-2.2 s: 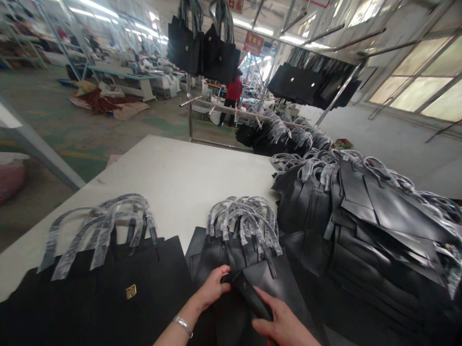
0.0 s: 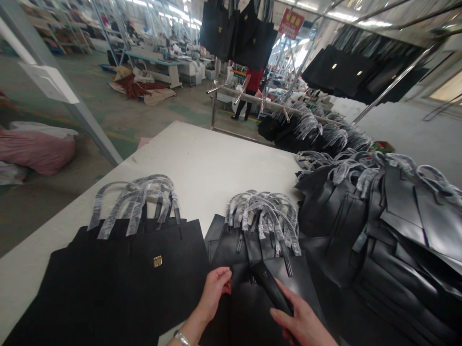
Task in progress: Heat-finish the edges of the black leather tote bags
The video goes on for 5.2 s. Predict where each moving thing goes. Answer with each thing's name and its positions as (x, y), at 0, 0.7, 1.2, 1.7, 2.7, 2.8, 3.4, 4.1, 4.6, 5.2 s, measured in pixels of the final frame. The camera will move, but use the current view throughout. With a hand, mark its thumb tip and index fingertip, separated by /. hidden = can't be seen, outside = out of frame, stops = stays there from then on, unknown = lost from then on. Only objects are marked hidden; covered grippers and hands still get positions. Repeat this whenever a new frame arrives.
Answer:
black handheld heat tool with hose: (271, 287) (267, 292) (257, 291) (255, 291) (263, 294) (263, 293) (260, 288) (262, 286) (257, 284) (259, 289)
left hand: (234, 271)/(233, 279) (228, 269)/(233, 268) (233, 269)/(230, 271) (229, 263)/(228, 266) (239, 270)/(236, 266) (240, 269)/(237, 266) (240, 263)/(236, 263) (238, 265)/(233, 270) (241, 267)/(240, 275) (243, 272)/(242, 280)
right hand: (275, 310)/(271, 278) (274, 316)/(268, 281) (263, 316)/(256, 280) (262, 317)/(255, 281) (272, 325)/(264, 283) (271, 322)/(263, 282) (265, 313)/(260, 278) (266, 309)/(263, 275) (265, 317)/(258, 277) (269, 321)/(259, 278)

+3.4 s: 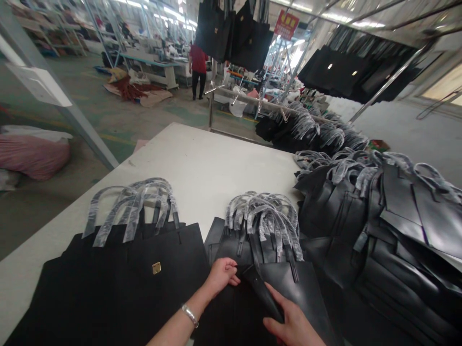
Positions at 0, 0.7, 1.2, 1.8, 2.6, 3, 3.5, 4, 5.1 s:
black handheld heat tool with hose: (263, 293) (264, 291) (260, 290) (262, 295) (271, 297) (265, 299) (260, 297) (258, 297) (247, 282)
left hand: (242, 267)/(238, 267) (239, 270)/(235, 275) (242, 272)/(242, 280) (245, 277)/(244, 285) (235, 268)/(236, 265) (238, 269)/(236, 272) (233, 258)/(234, 264) (236, 266)/(233, 270) (233, 280)/(235, 274)
right hand: (269, 319)/(262, 282) (270, 315)/(265, 279) (269, 324)/(260, 282) (273, 329)/(262, 283) (278, 328)/(270, 287) (273, 328)/(266, 288) (268, 326)/(261, 286) (266, 325)/(258, 286) (251, 303)/(248, 270)

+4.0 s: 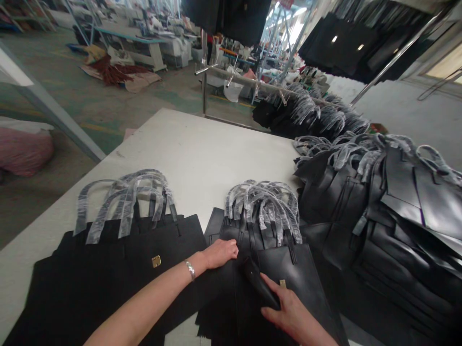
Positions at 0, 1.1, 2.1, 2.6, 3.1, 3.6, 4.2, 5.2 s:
black handheld heat tool with hose: (260, 284) (249, 271) (257, 299) (339, 307) (357, 330) (321, 310) (313, 293) (290, 299)
black leather tote panel with gold clasp: (264, 291) (263, 293) (261, 304) (282, 311) (285, 306) (271, 299) (271, 295) (256, 298)
left hand: (237, 255)/(234, 259) (235, 269)/(236, 262) (236, 277)/(237, 268) (235, 279)/(240, 256) (288, 305)/(292, 290) (260, 297)/(268, 287) (260, 298)/(268, 286) (236, 269)/(234, 247)
right hand: (269, 310)/(259, 274) (254, 292)/(250, 259) (269, 334)/(257, 285) (334, 318)/(329, 277) outside/(352, 311) (325, 329)/(313, 292) (318, 310)/(311, 278) (303, 333)/(291, 286)

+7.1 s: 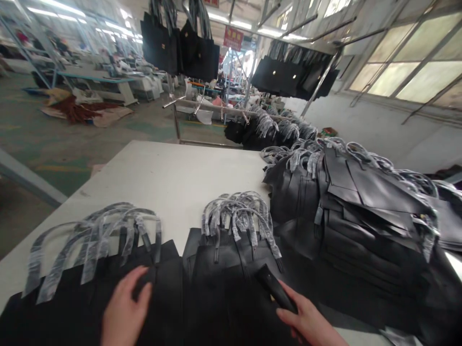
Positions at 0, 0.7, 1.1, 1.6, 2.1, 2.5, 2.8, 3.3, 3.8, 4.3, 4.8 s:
black handheld heat tool with hose: (276, 290) (255, 277) (241, 286) (248, 285) (296, 290) (302, 293) (296, 291) (291, 283) (287, 275) (283, 268) (296, 266)
black leather tote panel with gold clasp: (242, 303) (241, 297) (243, 298) (243, 296) (255, 295) (251, 292) (254, 287) stops
right hand: (282, 312)/(276, 282) (260, 292)/(255, 268) (250, 309)/(239, 276) (256, 310)/(246, 275) (297, 303)/(293, 278) (301, 302)/(295, 279) (301, 312)/(290, 282) (294, 299)/(286, 272) (289, 287)/(277, 266) (285, 280)/(277, 260) (292, 269)/(286, 257)

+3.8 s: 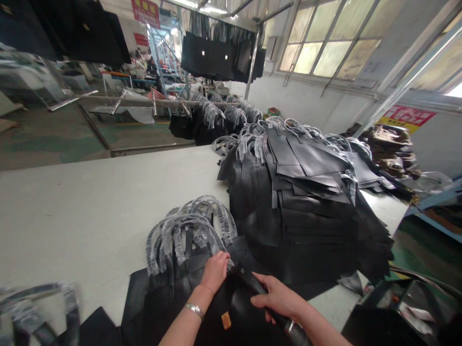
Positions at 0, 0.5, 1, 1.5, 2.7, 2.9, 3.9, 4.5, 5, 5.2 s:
black handheld heat tool with hose: (252, 284) (247, 277) (260, 267) (277, 265) outside outside (302, 322) (288, 293) (275, 279) (283, 304)
black leather tote panel with gold clasp: (220, 313) (220, 313) (221, 312) (228, 322) (235, 332) (235, 331) (273, 326) (268, 311) (266, 315) (266, 315)
left hand: (226, 259)/(230, 260) (225, 257)/(228, 259) (226, 262)/(234, 260) (232, 267)/(235, 261) (237, 277)/(235, 266) (236, 277)/(235, 266) (231, 301)/(228, 282) (257, 333)/(270, 307) (262, 332)/(269, 309) outside/(273, 342)
right hand: (255, 301)/(242, 277) (250, 293)/(241, 269) (256, 275)/(250, 259) (277, 281)/(274, 254) outside outside unknown

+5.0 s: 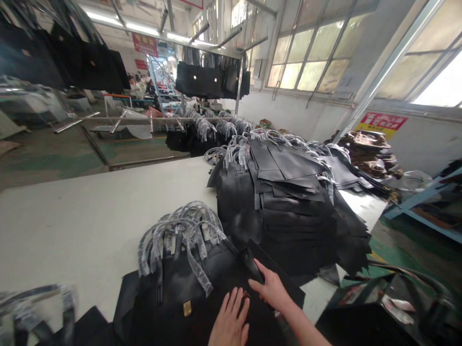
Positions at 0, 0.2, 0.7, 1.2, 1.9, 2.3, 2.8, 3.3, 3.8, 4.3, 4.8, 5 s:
black handheld heat tool with hose: (254, 269) (259, 289) (234, 319) (251, 276) (257, 258) (262, 270) (284, 274) (243, 289) (217, 271) (232, 274) (231, 260) (236, 261)
black leather tote panel with gold clasp: (245, 299) (245, 299) (245, 299) (245, 299) (245, 299) (242, 300) (201, 314) (185, 314) stops
left hand: (244, 321)/(250, 298) (248, 340)/(253, 328) outside outside (247, 306)/(249, 284) (214, 300)/(209, 284) (164, 314)/(152, 298) (132, 329)/(129, 315) (184, 296)/(187, 269) (179, 314)/(198, 276) (177, 318)/(201, 278) (179, 319)/(201, 278)
right hand: (255, 281)/(255, 260) (261, 308)/(254, 278) (244, 345)/(232, 308) (247, 290)/(248, 265) (253, 264)/(252, 248) (267, 285)/(260, 261) (280, 287)/(283, 266) (248, 306)/(242, 279) (215, 281)/(209, 269) (231, 282)/(227, 267) (222, 258)/(222, 256) (227, 259)/(228, 257)

